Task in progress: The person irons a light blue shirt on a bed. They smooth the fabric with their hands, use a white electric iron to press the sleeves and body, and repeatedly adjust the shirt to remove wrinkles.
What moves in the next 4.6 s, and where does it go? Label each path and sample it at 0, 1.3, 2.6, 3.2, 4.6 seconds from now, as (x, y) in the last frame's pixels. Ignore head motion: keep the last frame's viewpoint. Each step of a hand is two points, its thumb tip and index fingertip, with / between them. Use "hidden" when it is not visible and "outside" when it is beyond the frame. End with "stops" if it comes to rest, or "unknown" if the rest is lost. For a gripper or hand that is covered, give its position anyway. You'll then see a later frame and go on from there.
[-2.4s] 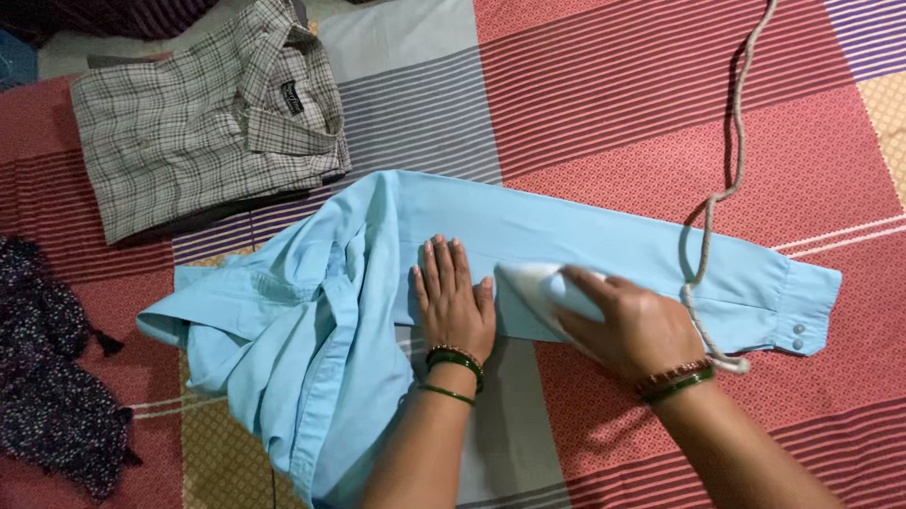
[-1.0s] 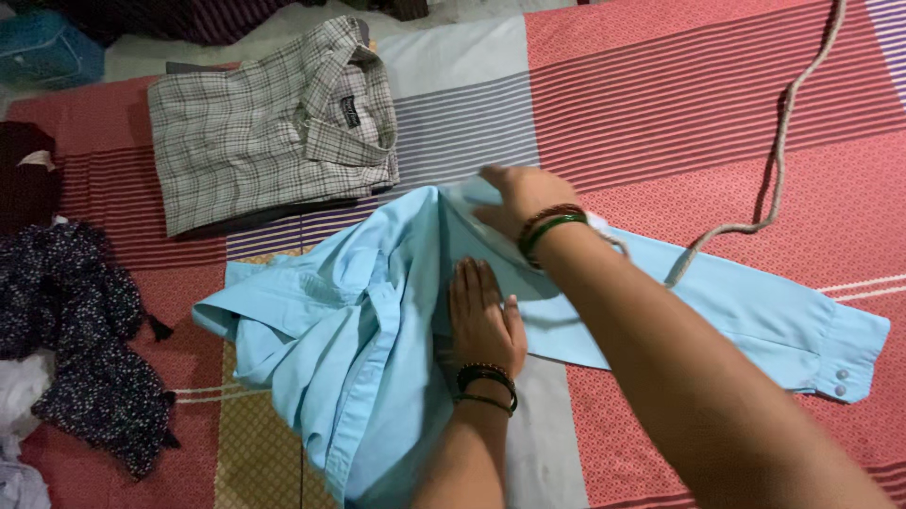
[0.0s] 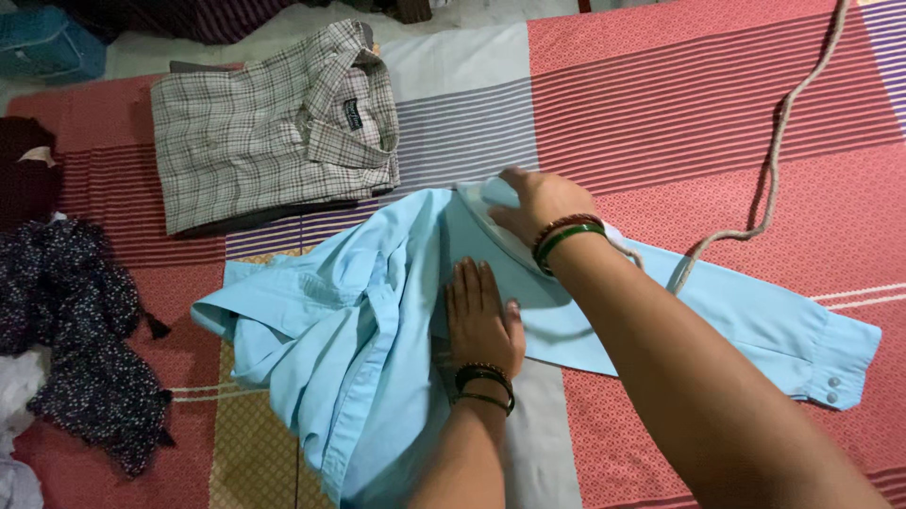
white and blue electric iron: (521, 226) (682, 313) (614, 318) (684, 316) (784, 361)
right hand: (494, 215)/(505, 176) (675, 277)/(714, 260) (577, 309)/(600, 282) (667, 300)/(699, 279) (788, 329)/(845, 300)

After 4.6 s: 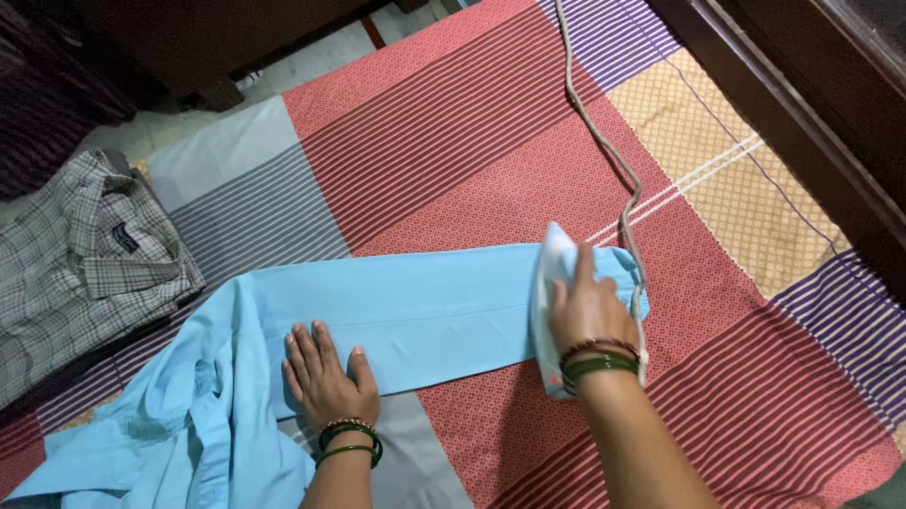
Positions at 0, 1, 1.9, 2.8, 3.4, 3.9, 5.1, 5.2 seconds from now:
white and blue electric iron: (566, 308) (574, 311) (564, 296) (553, 338) (487, 336) (480, 343) (602, 245) (604, 244)
right hand: (557, 283)/(585, 243) (571, 278)/(605, 249) (560, 264)/(590, 234) (543, 312)/(571, 274) (470, 331)/(477, 286) (455, 345)/(455, 304) (589, 254)/(585, 212) (588, 259)/(580, 219)

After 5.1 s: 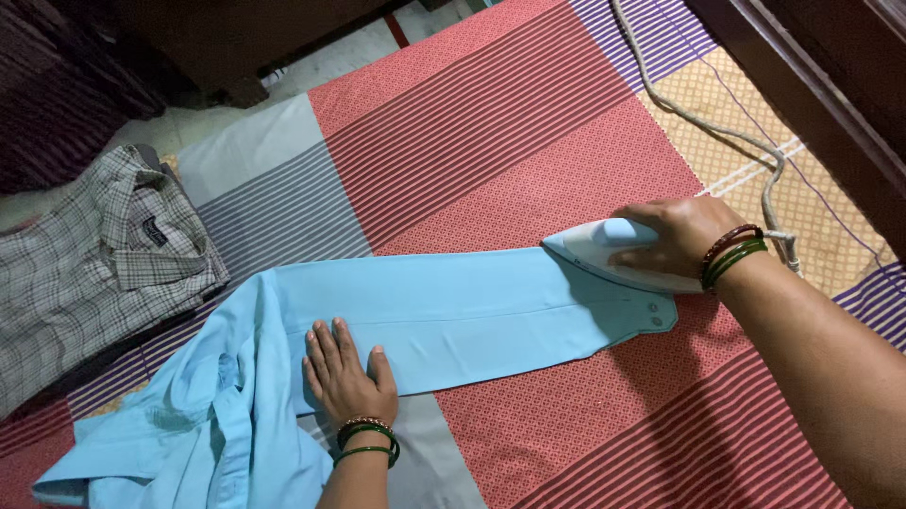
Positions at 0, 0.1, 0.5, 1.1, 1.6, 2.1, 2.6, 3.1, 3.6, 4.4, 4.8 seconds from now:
white and blue electric iron: (630, 254) (632, 254) (589, 259) (535, 261) (473, 260) (419, 262) (367, 260) (343, 256) (392, 256) (557, 252) (608, 212)
right hand: (616, 264)/(613, 220) (614, 269)/(608, 227) (581, 274)/(576, 233) (518, 280)/(515, 234) (460, 277)/(459, 237) (401, 286)/(404, 247) (338, 284)/(326, 239) (311, 271)/(289, 243) (372, 259)/(356, 232) (519, 257)/(533, 225) (587, 226)/(583, 187)

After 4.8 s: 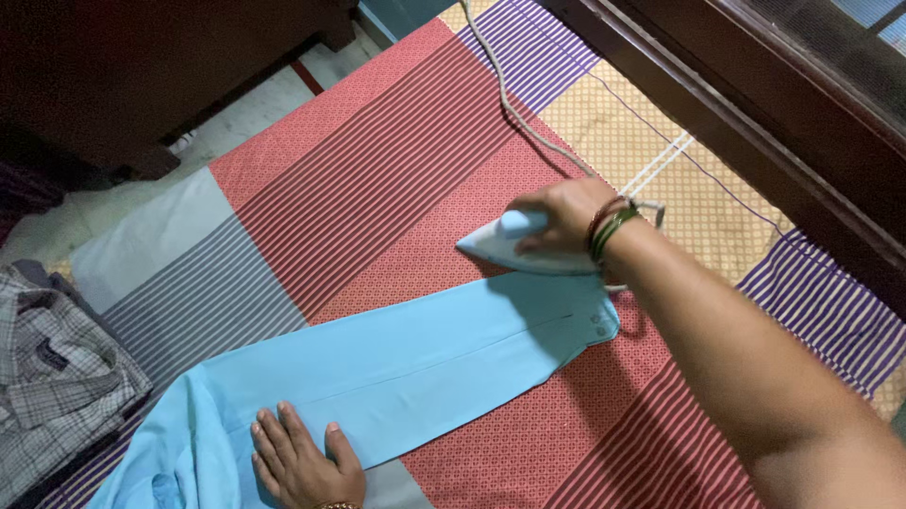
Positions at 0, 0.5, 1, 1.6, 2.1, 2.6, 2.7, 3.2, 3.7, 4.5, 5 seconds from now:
white and blue electric iron: (531, 240) (515, 160) (507, 160) (500, 152) stops
light blue shirt: (283, 396) (283, 396) (283, 396) (281, 422) (255, 466) (187, 403) (230, 407) (260, 430) (263, 443) (281, 435) (292, 429)
left hand: (332, 424)/(279, 408) (332, 423)/(280, 406) (331, 419)/(279, 401) (226, 377)/(198, 346) (180, 462)/(161, 468) (103, 436)/(107, 408) (190, 436)/(192, 404) (257, 476)/(256, 462) (276, 484)/(269, 475) (285, 349)/(274, 315) (249, 352)/(262, 356)
right hand: (519, 251)/(509, 212) (534, 195)/(539, 145) (529, 206)/(551, 161) (558, 303)/(549, 280) (537, 372)/(537, 363) (536, 302)/(534, 297) (577, 310)/(571, 302) (606, 356)/(597, 327) (601, 329)/(585, 306) (424, 386)/(393, 355) (408, 397)/(386, 360)

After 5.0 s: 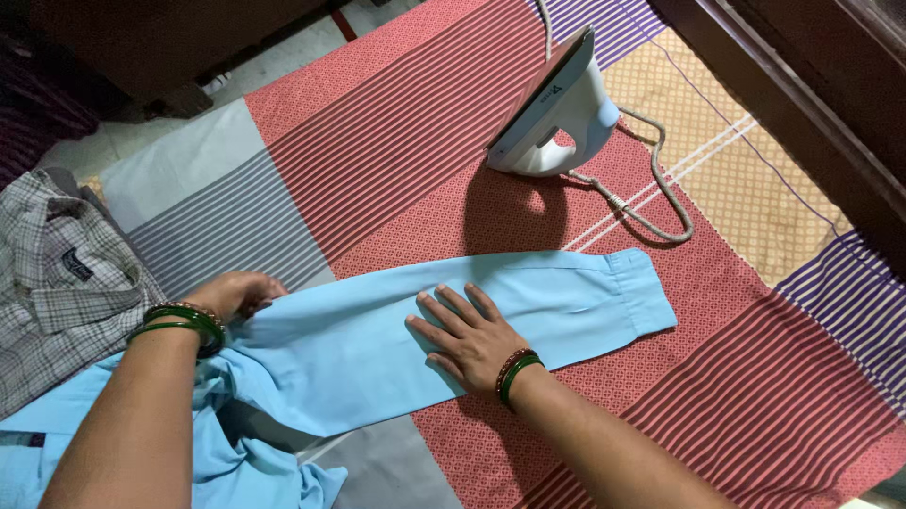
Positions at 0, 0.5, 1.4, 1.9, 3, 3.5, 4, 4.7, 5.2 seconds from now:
white and blue electric iron: (555, 115) (555, 115) (555, 115) (555, 115) (555, 115) (546, 116) (511, 316) (466, 277) (511, 342)
light blue shirt: (309, 375) (304, 375) (290, 369) (298, 362) (286, 381) stops
left hand: (273, 296)/(284, 301) (253, 308)/(253, 307) (259, 288)/(255, 284) (266, 262)/(253, 249) (324, 353)/(263, 326) stops
right hand: (428, 358)/(410, 319) (427, 357)/(408, 318) (290, 452)/(250, 443) (309, 442)/(266, 425) (561, 282)/(589, 244) (556, 143)/(574, 108) (516, 317)/(498, 274) (441, 279)/(457, 246) (487, 351)/(500, 305)

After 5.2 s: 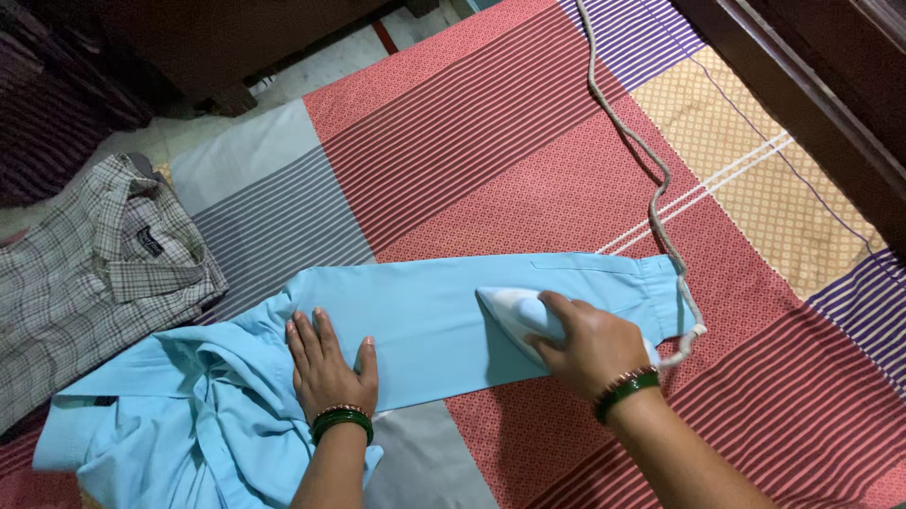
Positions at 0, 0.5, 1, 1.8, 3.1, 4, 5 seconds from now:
white and blue electric iron: (555, 328) (480, 282) (608, 334) (622, 294) (614, 325) (686, 293) (693, 309)
right hand: (529, 338)/(541, 295) (459, 289)/(468, 254) (594, 341)/(614, 301) (605, 278)/(639, 252) (601, 317)/(632, 297) (679, 273)/(711, 249) (685, 289)/(717, 268)

